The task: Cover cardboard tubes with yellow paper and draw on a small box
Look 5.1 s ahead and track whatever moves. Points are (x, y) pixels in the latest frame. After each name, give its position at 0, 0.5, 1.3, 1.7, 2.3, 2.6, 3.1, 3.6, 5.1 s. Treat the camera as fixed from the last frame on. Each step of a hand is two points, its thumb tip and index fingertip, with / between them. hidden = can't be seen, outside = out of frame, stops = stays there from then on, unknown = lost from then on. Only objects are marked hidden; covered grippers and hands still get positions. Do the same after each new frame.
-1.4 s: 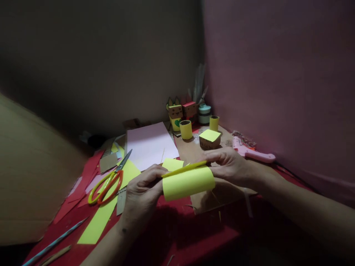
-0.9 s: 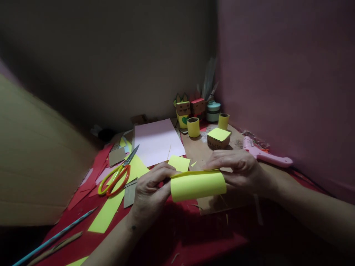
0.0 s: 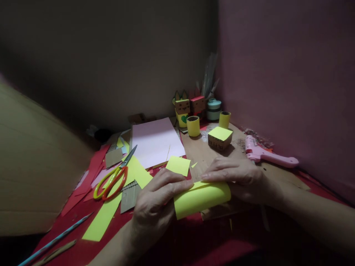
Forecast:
long yellow paper-covered cardboard tube: (202, 199) (203, 203) (195, 178) (189, 155) (183, 163) (179, 164) (176, 167) (184, 161) (188, 160)
left hand: (184, 195)/(197, 185) (191, 201)/(203, 189) (175, 191)/(193, 181) (166, 163)/(170, 168) (179, 175)/(179, 166) (177, 172)/(176, 165) (180, 171)/(173, 164) (172, 168)/(177, 160) (174, 178)/(180, 177)
right hand: (216, 184)/(200, 179) (214, 196)/(202, 188) (205, 176)/(204, 178) (202, 156)/(204, 159) (188, 170)/(184, 162) (190, 169)/(183, 166) (190, 178)/(184, 177) (195, 165)/(191, 162) (201, 166)/(198, 161)

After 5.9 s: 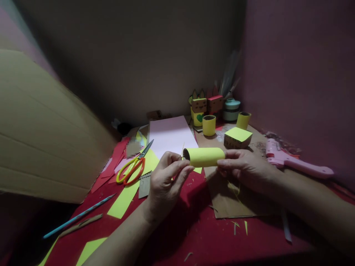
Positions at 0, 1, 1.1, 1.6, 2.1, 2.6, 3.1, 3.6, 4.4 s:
long yellow paper-covered cardboard tube: (204, 157) (201, 159) (201, 160) (202, 160) (202, 161) (205, 163) (211, 172) (211, 171) (221, 158)
left hand: (189, 168)/(196, 164) (188, 159)/(188, 158) (189, 159)/(189, 159) (189, 160)/(194, 162) (190, 159)/(196, 162) (209, 185)/(202, 154) (218, 193)/(220, 174) (220, 188)/(220, 171) (194, 163)/(194, 160)
right hand: (216, 164)/(216, 164) (213, 168)/(209, 166) (214, 163)/(212, 168) (218, 170)/(211, 157) (220, 163)/(216, 158) (219, 165)/(220, 167) (212, 190)/(206, 166) (213, 187)/(217, 177) (224, 149)/(222, 149)

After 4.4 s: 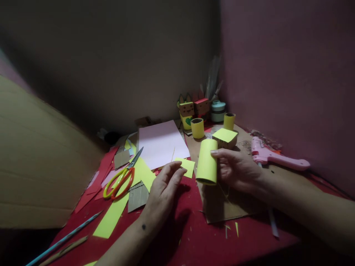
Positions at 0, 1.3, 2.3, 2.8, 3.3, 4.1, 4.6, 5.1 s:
long yellow paper-covered cardboard tube: (207, 162) (193, 183) (207, 168) (206, 163) (220, 176) (218, 178) (213, 170) (209, 165)
scissors with red and yellow handles: (125, 176) (125, 176) (124, 173) (115, 170) (166, 199) (175, 200) (171, 199) (174, 199)
left hand: (182, 170)/(183, 166) (189, 190)/(186, 201) (123, 181)/(125, 177) (121, 181)/(116, 166) (163, 209)/(177, 188) (159, 212)/(176, 187) (155, 212)/(172, 192) (154, 221)/(173, 194)
right hand: (210, 153)/(209, 153) (205, 180)/(186, 168) (195, 181)/(197, 167) (200, 187)/(199, 172) (222, 194)/(204, 176) (220, 200)/(207, 184) (204, 185)/(200, 171) (201, 181)/(199, 167)

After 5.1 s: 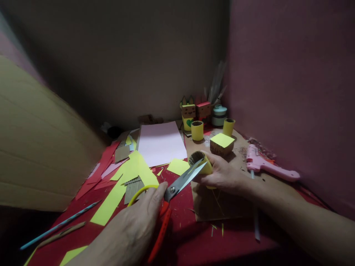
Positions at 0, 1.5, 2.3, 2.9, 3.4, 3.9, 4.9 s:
long yellow paper-covered cardboard tube: (203, 168) (200, 170) (200, 172) (196, 173) (199, 167) stops
scissors with red and yellow handles: (167, 197) (161, 197) (160, 196) (158, 196) (159, 199) (165, 198) (163, 196)
left hand: (147, 214)/(167, 192) (147, 209)/(163, 184) unknown
right hand: (194, 182)/(193, 168) (199, 191)/(190, 175) (201, 183)/(193, 171) (198, 186)/(188, 174) (194, 188)/(190, 172) (195, 188)/(188, 174) (196, 190)/(189, 168)

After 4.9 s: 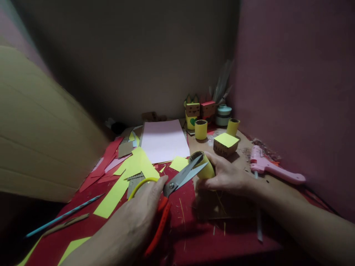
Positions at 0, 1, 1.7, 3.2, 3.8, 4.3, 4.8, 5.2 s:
long yellow paper-covered cardboard tube: (203, 166) (200, 166) (202, 164) (203, 160) (204, 158) stops
scissors with red and yellow handles: (167, 191) hidden (174, 191) hidden (184, 191) (161, 169) (171, 164) (181, 158)
right hand: (199, 188)/(193, 165) (198, 182)/(197, 167) (197, 177)/(197, 163) (201, 167)/(202, 155) (203, 164)/(203, 155) (199, 166)/(201, 154) (205, 156)/(198, 141) (207, 148)/(201, 143)

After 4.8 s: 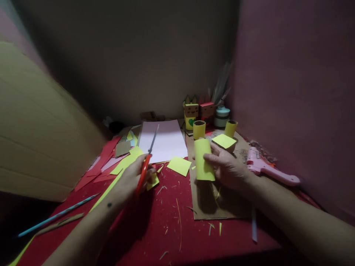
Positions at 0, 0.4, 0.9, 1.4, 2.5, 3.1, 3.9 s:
long yellow paper-covered cardboard tube: (204, 160) (203, 158) (192, 160) (194, 168) (205, 157) stops
scissors with red and yellow handles: (169, 164) (179, 159) (173, 158) (173, 162) (167, 167) stops
right hand: (203, 156)/(196, 141) (205, 148)/(199, 144) (205, 156)/(201, 140) (199, 176)/(191, 164) (202, 173)/(197, 157) (204, 175)/(198, 159) (200, 172)/(197, 156)

